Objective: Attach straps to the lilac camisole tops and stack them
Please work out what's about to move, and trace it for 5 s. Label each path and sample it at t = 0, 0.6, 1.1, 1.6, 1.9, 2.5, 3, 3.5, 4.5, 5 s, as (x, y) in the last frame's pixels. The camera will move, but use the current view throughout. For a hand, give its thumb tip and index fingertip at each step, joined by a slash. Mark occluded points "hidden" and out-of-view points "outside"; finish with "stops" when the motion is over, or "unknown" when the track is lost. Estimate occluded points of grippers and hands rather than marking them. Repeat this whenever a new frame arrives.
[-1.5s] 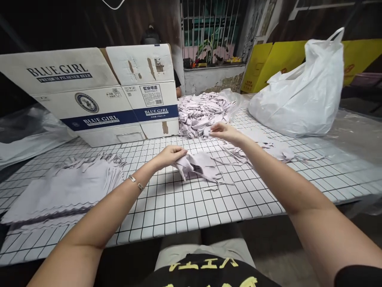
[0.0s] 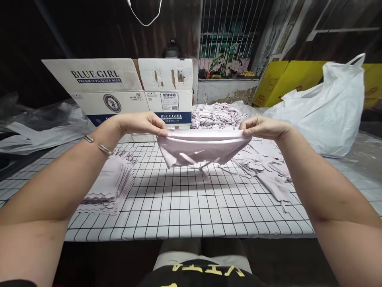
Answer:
lilac camisole top: (204, 147) (200, 159) (198, 184) (201, 184) (202, 182) (209, 183) (202, 107) (200, 191) (198, 200) (194, 203)
left hand: (167, 138)/(166, 140) (161, 172)/(168, 176) (171, 194)/(169, 186) (169, 189)/(168, 191) (182, 171)/(180, 174) (192, 183)/(193, 182) (180, 100)/(180, 99) (172, 201)/(171, 205) (162, 151)/(162, 152) (175, 170)/(170, 167)
right hand: (241, 134)/(244, 134) (232, 163)/(232, 164) (225, 195)/(230, 185) (231, 183)/(234, 184) (218, 178)/(220, 175) (222, 188)/(225, 173) (227, 108)/(226, 108) (229, 195)/(229, 192) (183, 217)/(174, 201) (181, 172)/(172, 179)

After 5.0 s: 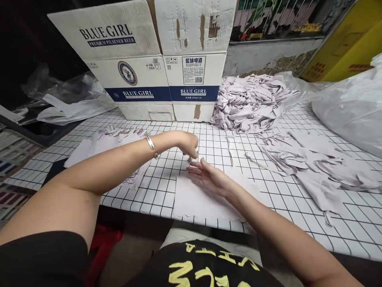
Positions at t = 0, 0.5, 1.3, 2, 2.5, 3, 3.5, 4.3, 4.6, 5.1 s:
left hand: (194, 157)/(189, 154) (202, 167)/(208, 167) (201, 184)/(198, 183) (203, 186)/(197, 187) (202, 187)/(196, 187) (202, 188)/(196, 188) (201, 188)/(195, 188) (201, 188)/(195, 188) (201, 187)/(196, 188) (202, 224)/(206, 201)
right hand: (200, 161)/(190, 166) (202, 169)/(198, 167) (211, 171)/(211, 169) (197, 180)/(205, 174) (196, 182)/(205, 176) (199, 182)/(206, 178) (196, 183)/(205, 179) (196, 184)/(205, 181) (201, 185)/(205, 180) (196, 149)/(197, 146)

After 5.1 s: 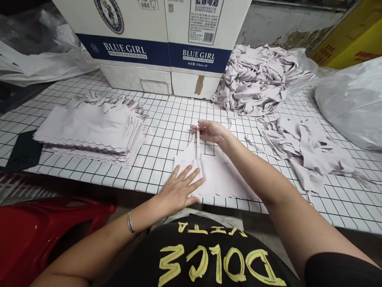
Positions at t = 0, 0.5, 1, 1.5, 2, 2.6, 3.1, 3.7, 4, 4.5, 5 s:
lilac camisole top: (215, 173) (211, 174) (215, 178) (207, 176) (210, 178) (224, 179) (223, 179) (213, 181) (213, 179) (212, 183) (211, 183)
left hand: (200, 201)/(205, 180) (173, 171)/(168, 174) (239, 127)/(233, 132) (242, 106)/(243, 107) (252, 124)/(253, 125) (256, 125)/(274, 124) (234, 158)/(227, 156) (222, 166)/(222, 169) (223, 168)/(220, 166) (228, 169)/(224, 171) (227, 170)/(222, 174)
right hand: (197, 127)/(198, 125) (247, 178)/(256, 183) (232, 149)/(227, 146) (217, 182)/(210, 163) (217, 183)/(210, 164) (256, 148)/(248, 140) (257, 147)/(258, 148) (242, 156)/(240, 153) (237, 158)/(238, 157) (229, 162)/(229, 163) (225, 166)/(226, 167)

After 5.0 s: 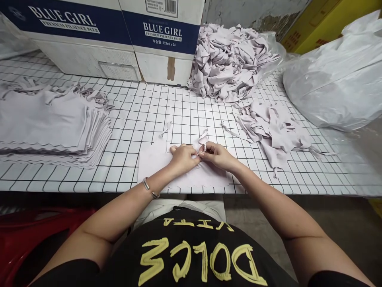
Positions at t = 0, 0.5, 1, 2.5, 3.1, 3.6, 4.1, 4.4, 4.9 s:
lilac camisole top: (186, 172) (186, 173) (188, 171) (190, 164) stops
stack of lilac camisole tops: (49, 123) (49, 123) (49, 123) (51, 127) (49, 128) (55, 130) (54, 129) (54, 109) (74, 89)
left hand: (202, 157)/(198, 162) (203, 157)/(200, 162) (201, 159)/(198, 160) (0, 117)/(4, 130) outside/(13, 129) (2, 123)/(14, 130) (1, 123)/(5, 125) outside/(1, 102) unknown
right hand: (200, 154)/(201, 155) (205, 154)/(204, 155) (201, 140)/(204, 136) (75, 112)/(95, 116) (75, 125)/(97, 126) (73, 119)/(90, 123) (75, 114)/(92, 115) (73, 94)/(87, 95) (94, 75)/(102, 80)

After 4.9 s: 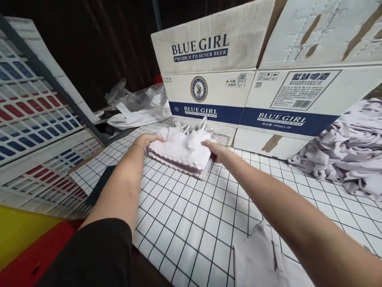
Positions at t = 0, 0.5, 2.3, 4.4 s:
lilac camisole top: (272, 265) (272, 265) (208, 156) hidden
stack of lilac camisole tops: (181, 149) (182, 149) (191, 157) (191, 157)
right hand: (201, 144)/(204, 147) (203, 150)/(209, 140) (295, 157)/(306, 160) unknown

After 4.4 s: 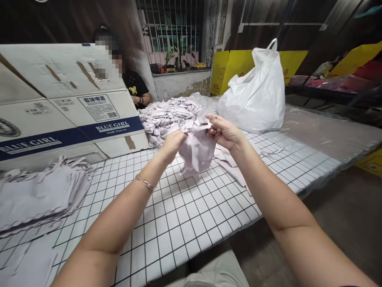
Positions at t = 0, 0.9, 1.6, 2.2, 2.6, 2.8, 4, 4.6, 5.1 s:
lilac camisole top: (196, 148) (164, 170) (124, 221) (137, 154) (162, 193) (169, 221) (178, 222) (174, 223) (164, 235)
left hand: (188, 137)/(188, 139) (146, 167)/(141, 167) (138, 183)/(129, 190) (84, 154)/(81, 156) (114, 229)/(120, 233) outside (126, 198)/(118, 204) (115, 176)/(115, 182) (124, 178)/(123, 178)
right hand: (207, 116)/(209, 117) (165, 161)/(169, 157) (138, 193)/(124, 172) (171, 141)/(177, 138) (205, 182)/(202, 185) (219, 240)/(208, 235) unknown

